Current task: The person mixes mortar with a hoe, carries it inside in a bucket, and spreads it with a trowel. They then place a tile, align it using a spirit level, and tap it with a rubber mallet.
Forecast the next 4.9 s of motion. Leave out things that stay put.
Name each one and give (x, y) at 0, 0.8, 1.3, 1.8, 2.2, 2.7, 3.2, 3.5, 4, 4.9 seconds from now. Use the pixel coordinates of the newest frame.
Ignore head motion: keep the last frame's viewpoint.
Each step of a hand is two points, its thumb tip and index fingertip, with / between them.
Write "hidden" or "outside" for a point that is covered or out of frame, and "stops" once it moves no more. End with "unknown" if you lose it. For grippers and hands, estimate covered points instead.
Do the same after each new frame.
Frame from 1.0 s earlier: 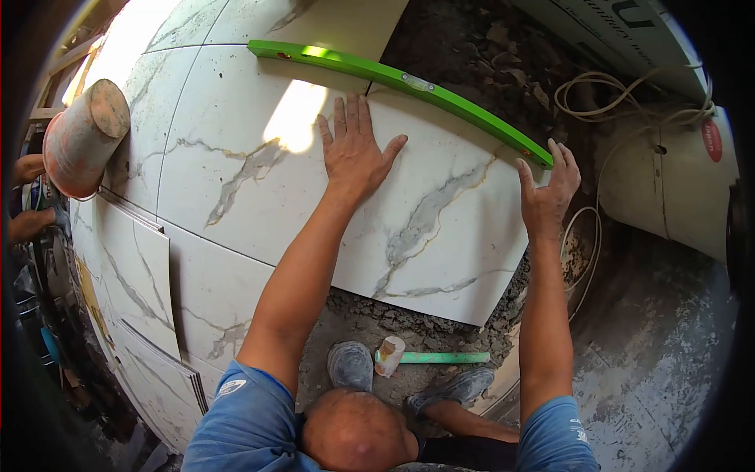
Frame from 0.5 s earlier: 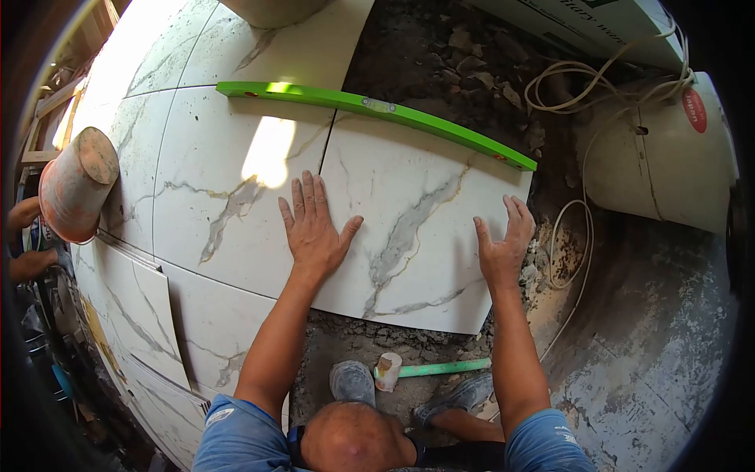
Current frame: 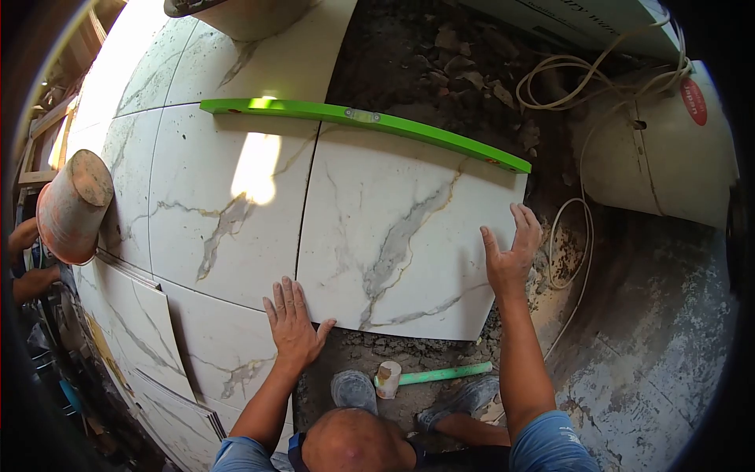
green spirit level: (363, 118) (354, 123) (200, 393) (245, 396) (239, 389) (241, 404) stops
left hand: (334, 319)/(292, 283) (315, 375)/(295, 359) (235, 408)/(216, 392) (264, 434)/(241, 428) (265, 432)/(238, 427) (307, 349)/(311, 348) (307, 316)/(312, 317) (307, 313)/(314, 317) (315, 310)/(324, 318) (315, 312)/(320, 319)
right hand: (485, 230)/(515, 205) (466, 195)/(470, 177) (306, 418)/(293, 403) (426, 322)/(420, 300) (521, 288)/(530, 276) (521, 206)/(524, 216) (516, 200)/(520, 214) (522, 184)/(520, 189) (518, 178)/(522, 188) (531, 180)/(526, 190)

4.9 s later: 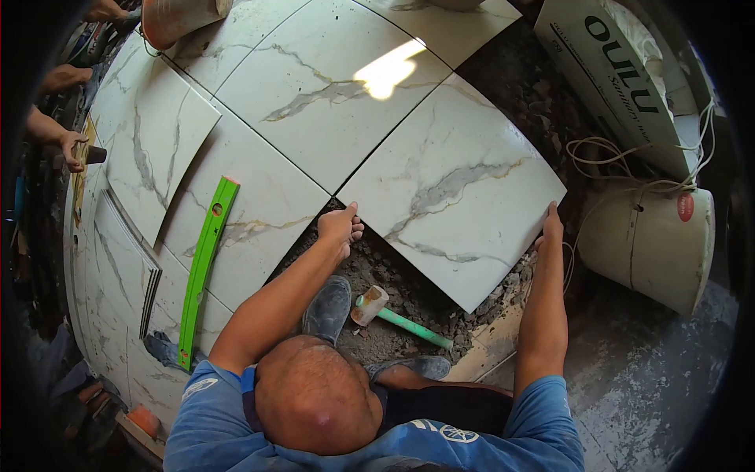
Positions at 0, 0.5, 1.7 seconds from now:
white marble-patterned floor tile: (454, 189) (477, 194) (394, 170)
left hand: (355, 203)/(354, 213) (364, 205)/(361, 208) (211, 78)/(253, 70)
right hand: (552, 202)/(542, 213) (585, 223)/(566, 226) (593, 243)/(566, 204)

